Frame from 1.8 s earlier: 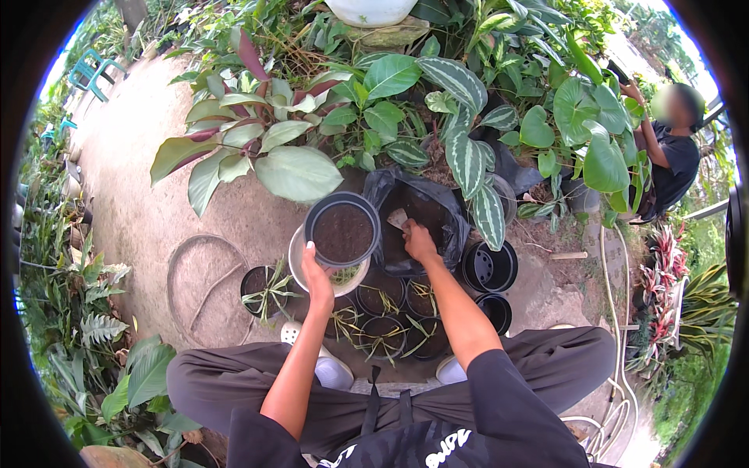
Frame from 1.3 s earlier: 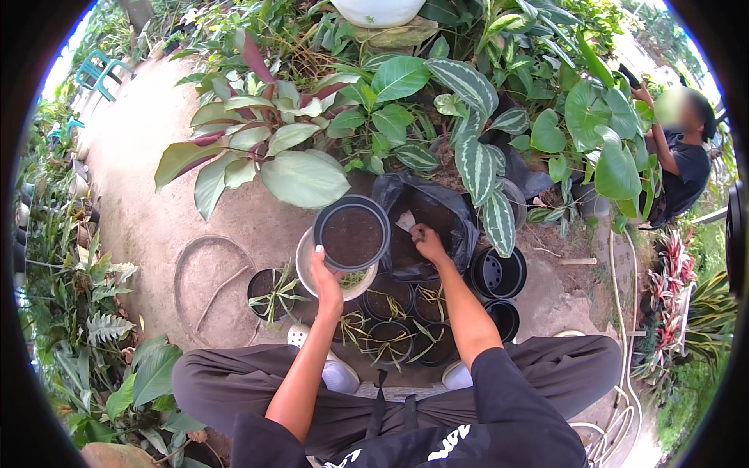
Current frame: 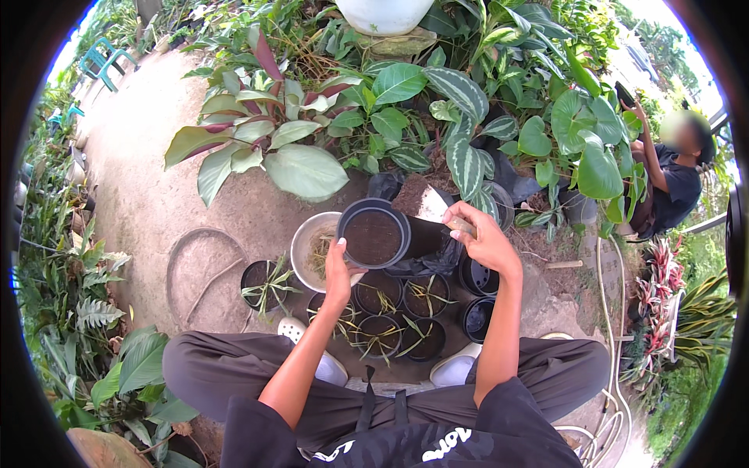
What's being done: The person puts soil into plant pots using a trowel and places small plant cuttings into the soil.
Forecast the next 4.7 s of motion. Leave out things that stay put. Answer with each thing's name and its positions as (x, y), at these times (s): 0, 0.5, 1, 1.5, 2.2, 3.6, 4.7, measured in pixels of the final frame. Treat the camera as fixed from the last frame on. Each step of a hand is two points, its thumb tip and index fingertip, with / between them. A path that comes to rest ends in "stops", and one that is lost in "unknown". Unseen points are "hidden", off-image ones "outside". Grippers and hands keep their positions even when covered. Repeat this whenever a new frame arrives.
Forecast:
black plastic plant pot with soil: (373, 234) (379, 232) (377, 233) (384, 237) (392, 247) (356, 229) (346, 227)
flat metal trowel: (432, 207) (421, 199) (417, 194) (404, 248) (402, 251) (435, 251) (397, 217)
left hand: (340, 240)/(340, 235) (343, 238)/(349, 231) (341, 237)/(354, 235) (346, 239)/(345, 231) (356, 244)/(358, 233) (321, 239)/(321, 234) (313, 239)/(319, 231)
right hand: (455, 236)/(451, 221) (456, 232)/(449, 215) (457, 224)/(448, 212) (438, 265)/(427, 258) (431, 271)/(421, 264) (440, 261)/(442, 252) (403, 227)/(402, 219)

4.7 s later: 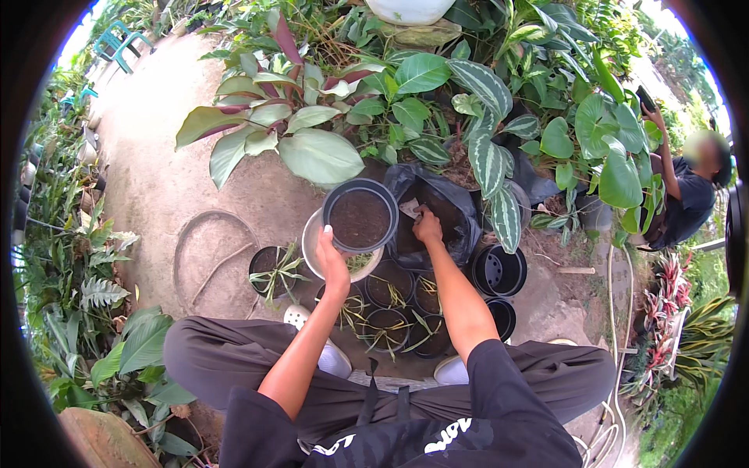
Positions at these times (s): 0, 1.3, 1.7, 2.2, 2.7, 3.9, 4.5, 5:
black plastic plant pot with soil: (360, 216) (371, 218) (384, 223) (386, 225) (387, 226) (404, 241) (358, 213) (359, 214)
flat metal trowel: (412, 209) (439, 192) (437, 183) (433, 182) (426, 195) (415, 242) (449, 240) (433, 235)
left hand: (326, 227)/(332, 219) (338, 228)/(337, 223) (348, 228)/(348, 222) (350, 228)/(351, 222) (350, 228)/(358, 219) (366, 234)/(370, 224) (323, 226)/(341, 224) (324, 226)/(342, 223)
right hand: (417, 220)/(416, 211) (455, 219)/(453, 202) (464, 214)/(458, 195) (469, 217)/(454, 196) (468, 225)/(451, 209) (444, 261)/(432, 248) (458, 249)/(455, 243) (443, 248)/(438, 237)

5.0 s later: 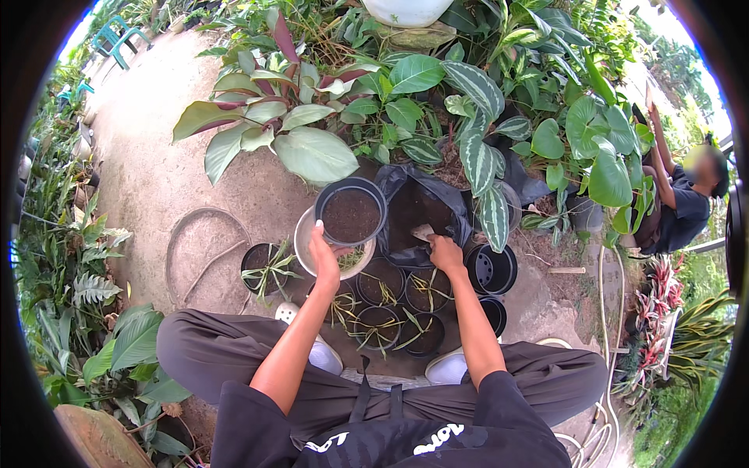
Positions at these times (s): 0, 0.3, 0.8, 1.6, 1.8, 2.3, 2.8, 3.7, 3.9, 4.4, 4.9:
black plastic plant pot with soil: (351, 212) (350, 212) (353, 213) (389, 209) (400, 220) (403, 238) (399, 241) (391, 236) (400, 241) (408, 248) (412, 251)
flat metal trowel: (425, 234) (409, 219) (413, 218) (421, 223) (428, 237) (427, 252) (427, 235) (420, 230) (423, 260) (438, 270) (431, 257)
left hand: (316, 223)/(335, 221) (315, 223)/(334, 220) (320, 222)/(333, 219) (352, 215)/(358, 212) (363, 221)/(363, 213) (363, 235)/(367, 225) (360, 237)/(361, 232) (351, 234)/(354, 228) (362, 235)/(364, 227) (374, 239)/(370, 229) (377, 241)/(377, 231)
right hand: (434, 247)/(429, 237) (417, 233)/(412, 222) (417, 231)/(415, 215) (441, 249)/(432, 230) (444, 267)/(437, 249) (447, 279)/(437, 264) (449, 274)/(436, 249) (447, 275)/(432, 250) (443, 287)/(433, 269) (456, 292)/(447, 279) (453, 287)/(442, 273)

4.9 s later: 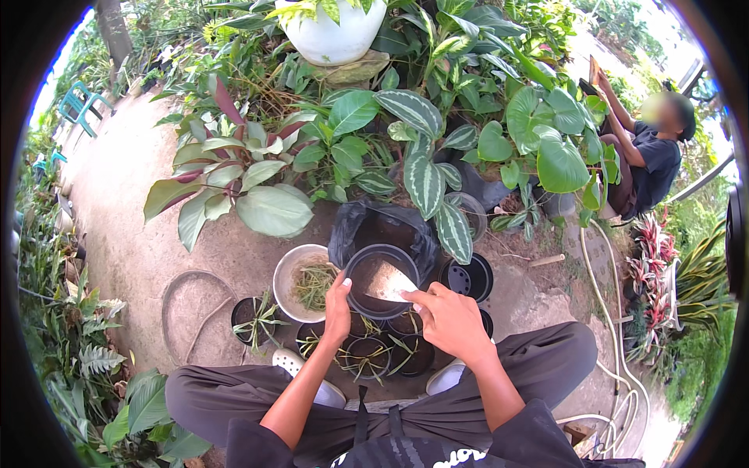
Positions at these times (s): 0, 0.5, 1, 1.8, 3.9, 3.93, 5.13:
black plastic plant pot with soil: (382, 282) (379, 281) (382, 285) (374, 268) (394, 288) (395, 288) (400, 294)
flat metal trowel: (394, 285) (405, 288) (400, 297) (415, 270) (416, 293) stops
left hand: (346, 279)/(347, 269) (339, 279)/(342, 271) (345, 280)/(347, 271) (344, 276)/(338, 265) (357, 286)/(356, 275) (357, 286)/(355, 275) (365, 288)/(368, 275)
right hand: (421, 309)/(408, 298) (431, 310)/(418, 298) (432, 315)/(416, 302) (443, 296)/(430, 282) (445, 316)/(432, 302) stops

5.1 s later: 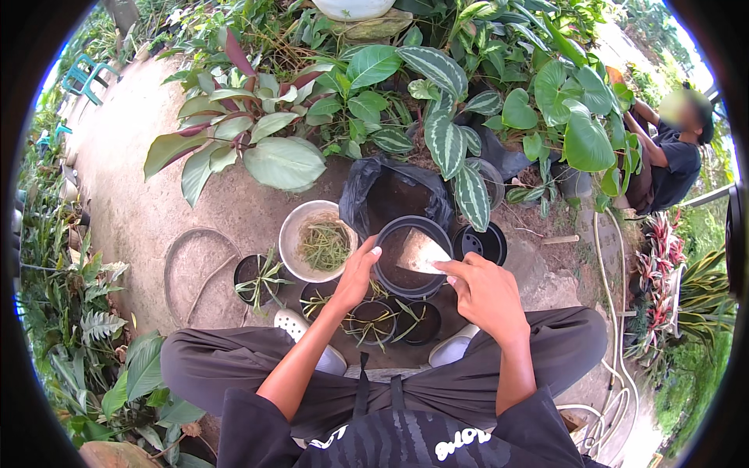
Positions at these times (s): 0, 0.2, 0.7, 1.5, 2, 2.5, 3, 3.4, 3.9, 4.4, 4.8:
black plastic plant pot with soil: (412, 257) (411, 262) (409, 258) (411, 267) (413, 276) (402, 252) (405, 255) (407, 257) (362, 243) (332, 250) (326, 251)
flat metal trowel: (426, 256) (414, 267) (437, 266) (425, 268) (426, 274) (439, 269) (428, 254) (424, 264) (407, 250) (435, 250) (408, 220)
left hand: (375, 248)/(379, 236) (376, 248)/(379, 237) (374, 247)/(379, 236) (377, 251)/(374, 241) (382, 255)/(389, 247) (365, 242)/(362, 234) (365, 248)/(361, 238) (368, 250)/(366, 242) (325, 254)/(336, 245) (300, 271)/(308, 264) (301, 276)/(300, 273)
right hand: (456, 281)/(442, 267) (448, 287)/(432, 275) (468, 287)/(455, 276) (462, 290)/(444, 277) (465, 294)/(446, 282) (471, 293)/(458, 280) (457, 281)/(445, 266) (454, 288)/(440, 273) (435, 285)/(422, 263) (457, 285)/(449, 265) (417, 232)/(412, 221)

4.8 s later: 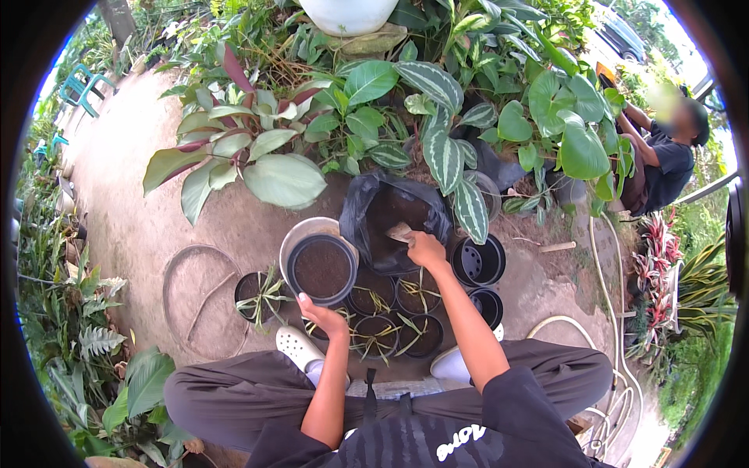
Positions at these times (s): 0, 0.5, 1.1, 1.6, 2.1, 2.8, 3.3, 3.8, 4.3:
black plastic plant pot with soil: (322, 269) (325, 276) (330, 284) (330, 284) (348, 277) (361, 269) (373, 269) stops
flat metal trowel: (403, 234) (377, 216) (375, 220) (376, 219) (388, 223) (399, 247) (383, 272) (376, 276) (374, 280)
left hand: (298, 296)/(297, 292) (303, 306)/(301, 292) (305, 312)/(311, 295) (306, 312)/(310, 297) (323, 300)/(318, 286) (335, 287)/(327, 278) (343, 285)/(337, 273) stops
right hand: (412, 246)/(406, 235) (386, 233)/(380, 219) (381, 233)/(378, 222) (382, 233)/(377, 222) (398, 239)/(393, 226) (433, 263)/(418, 254) (413, 287)/(402, 280) (410, 291)/(394, 283) (411, 294)/(395, 287)

